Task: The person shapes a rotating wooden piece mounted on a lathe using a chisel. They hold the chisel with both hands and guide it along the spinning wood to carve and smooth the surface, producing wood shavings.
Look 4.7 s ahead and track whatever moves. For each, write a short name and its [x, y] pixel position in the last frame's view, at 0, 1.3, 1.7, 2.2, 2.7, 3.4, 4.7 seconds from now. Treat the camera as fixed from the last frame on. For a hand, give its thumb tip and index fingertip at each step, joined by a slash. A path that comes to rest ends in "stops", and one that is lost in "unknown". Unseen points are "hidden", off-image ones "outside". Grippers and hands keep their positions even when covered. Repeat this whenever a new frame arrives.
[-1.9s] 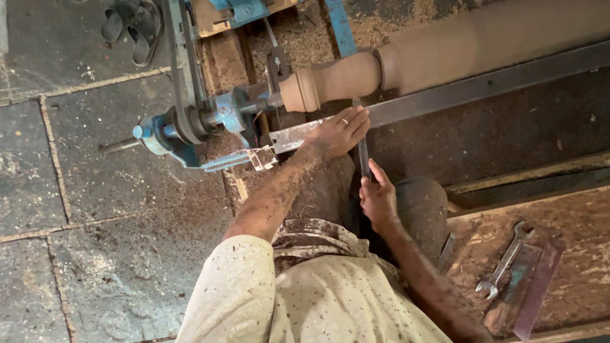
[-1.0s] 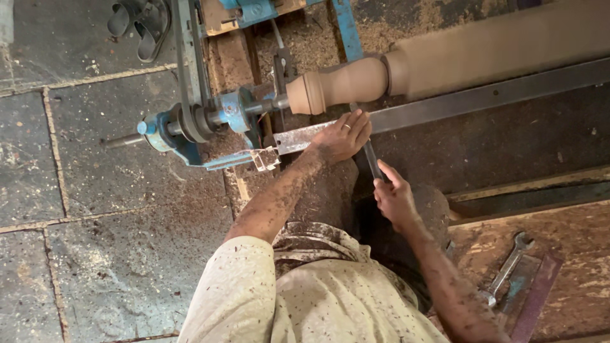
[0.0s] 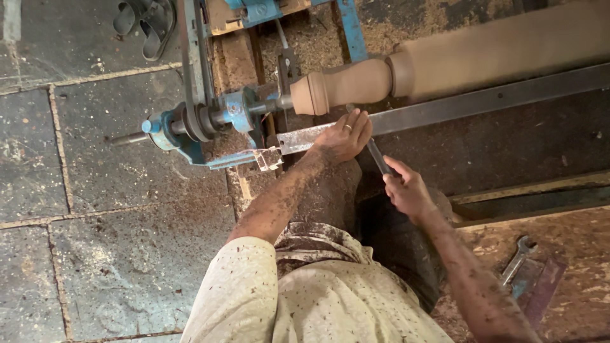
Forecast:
left hand: [362, 136]/[365, 119] [360, 133]/[359, 117] [358, 133]/[358, 117] [362, 140]/[357, 117] [361, 141]/[377, 123] [371, 140]/[371, 123] [370, 134]/[366, 118]
right hand: [384, 178]/[384, 160] [388, 171]/[384, 153] [390, 169]/[384, 151] [395, 162]/[384, 146] [367, 186]/[374, 169] [374, 189]/[378, 171] [391, 180]/[389, 162]

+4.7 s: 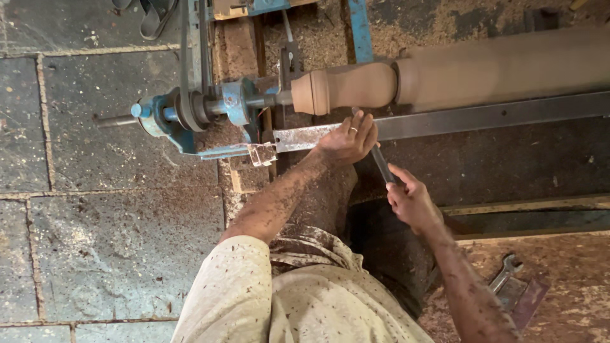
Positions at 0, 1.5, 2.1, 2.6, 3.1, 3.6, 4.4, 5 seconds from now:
narrow steel chisel: [381, 164] [389, 158] [389, 151] [366, 167] [367, 170] [377, 172] [388, 165] [478, 279]
left hand: [371, 138]/[370, 122] [367, 136]/[364, 120] [375, 148]/[362, 119] [354, 151]/[371, 135] [360, 150]/[366, 133] [357, 146]/[365, 130] [360, 149]/[363, 128] [417, 246]/[415, 238]
right hand: [388, 187]/[388, 168] [400, 176]/[393, 157] [405, 166]/[393, 149] [353, 195]/[361, 177] [359, 193]/[364, 176] [374, 189]/[376, 170] [391, 178]/[386, 158] [455, 302]/[458, 292]

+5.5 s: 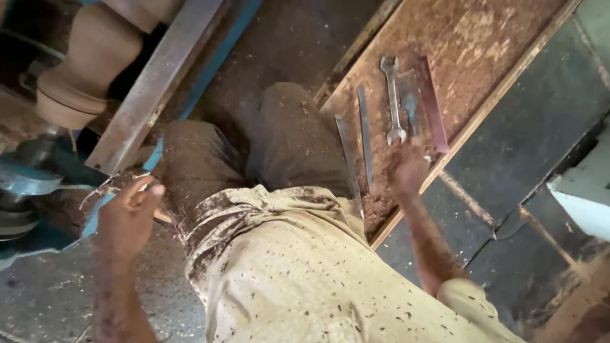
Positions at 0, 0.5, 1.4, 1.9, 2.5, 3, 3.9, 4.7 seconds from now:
wide flat chisel with wooden handle: [412, 116] [427, 149] [247, 103] [248, 96] [243, 109] [234, 119] [237, 121] [242, 99]
left hand: [163, 190]/[147, 178] [204, 145]/[153, 139] [224, 130]/[220, 99] [227, 128]/[219, 95] [222, 119]/[209, 96] [216, 120]/[204, 101] [216, 120]/[203, 101] [223, 126]/[208, 93]
right hand: [397, 154]/[399, 138] [409, 174]/[419, 181] [286, 128]/[275, 101] [287, 124]/[279, 95] [276, 146]/[275, 119] [259, 159]/[262, 140] [262, 158]/[263, 143] [280, 131]/[269, 106]

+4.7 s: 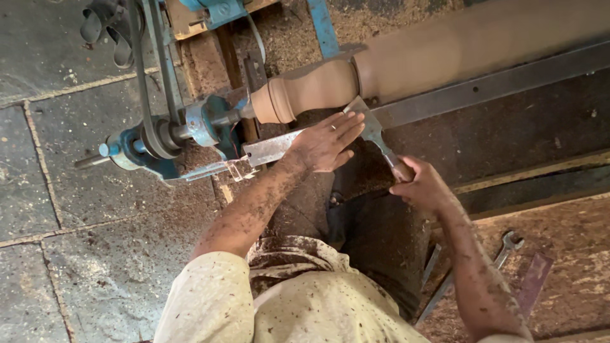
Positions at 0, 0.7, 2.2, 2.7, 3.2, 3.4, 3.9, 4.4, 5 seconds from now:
wide flat chisel with wooden handle: [381, 145] [371, 154] [371, 154] [384, 147] [394, 141] [385, 145] [365, 158] [352, 162] [343, 168]
left hand: [350, 154]/[360, 123] [354, 151]/[355, 123] [350, 152]/[351, 126] [351, 157]/[358, 123] [351, 158]/[362, 125] [352, 156]/[359, 124] [351, 152]/[348, 130] [350, 144]/[341, 133] [351, 137]/[340, 135]
right hand: [392, 191]/[394, 163] [371, 199]/[381, 157] [374, 199]/[378, 160] [395, 193]/[396, 153] [412, 183]/[409, 143] [400, 189]/[400, 149] [362, 200]/[375, 163] [339, 204]/[359, 169] [327, 203]/[348, 170]

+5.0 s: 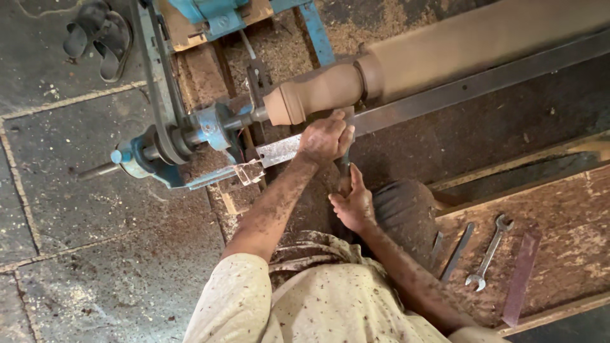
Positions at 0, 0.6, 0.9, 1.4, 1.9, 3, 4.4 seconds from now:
wide flat chisel with wooden handle: [344, 160] [377, 142] [375, 145] [371, 148] [366, 152] [360, 152] [357, 152]
left hand: [351, 130]/[341, 128] [325, 127]/[347, 118] [336, 155]/[352, 129] [340, 144]/[350, 127] [344, 143]/[347, 127] [341, 142]/[344, 126] [342, 140]/[342, 126]
right hand: [330, 195]/[348, 163] [399, 164]/[389, 154] [386, 172]/[387, 147] [375, 181]/[381, 154] [368, 185]/[375, 157] [358, 185]/[368, 157] [354, 184]/[364, 158]

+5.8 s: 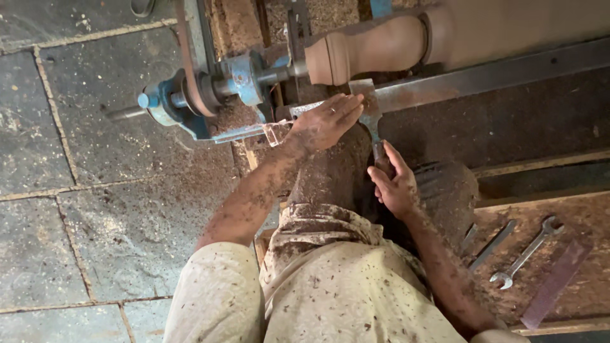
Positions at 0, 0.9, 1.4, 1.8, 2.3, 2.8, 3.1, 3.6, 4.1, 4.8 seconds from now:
wide flat chisel with wooden handle: [375, 135] [374, 135] [373, 136] [373, 134] [385, 136] [386, 128] [386, 129] [384, 128] [381, 130] [371, 142]
left hand: [341, 125]/[359, 106] [340, 126]/[358, 106] [341, 126]/[358, 106] [340, 127]/[358, 106] [329, 138]/[360, 120] [334, 132]/[359, 111] [334, 134]/[357, 112] [333, 134]/[354, 112] [331, 135]/[352, 113] [349, 137]/[348, 111]
right hand: [370, 171]/[382, 142] [369, 171]/[381, 142] [368, 171]/[383, 141] [376, 165]/[387, 142] [400, 166]/[408, 146] [401, 156]/[412, 144] [404, 152]/[413, 143] [403, 151]/[411, 141] [397, 159]/[411, 151] [376, 174]/[390, 166]

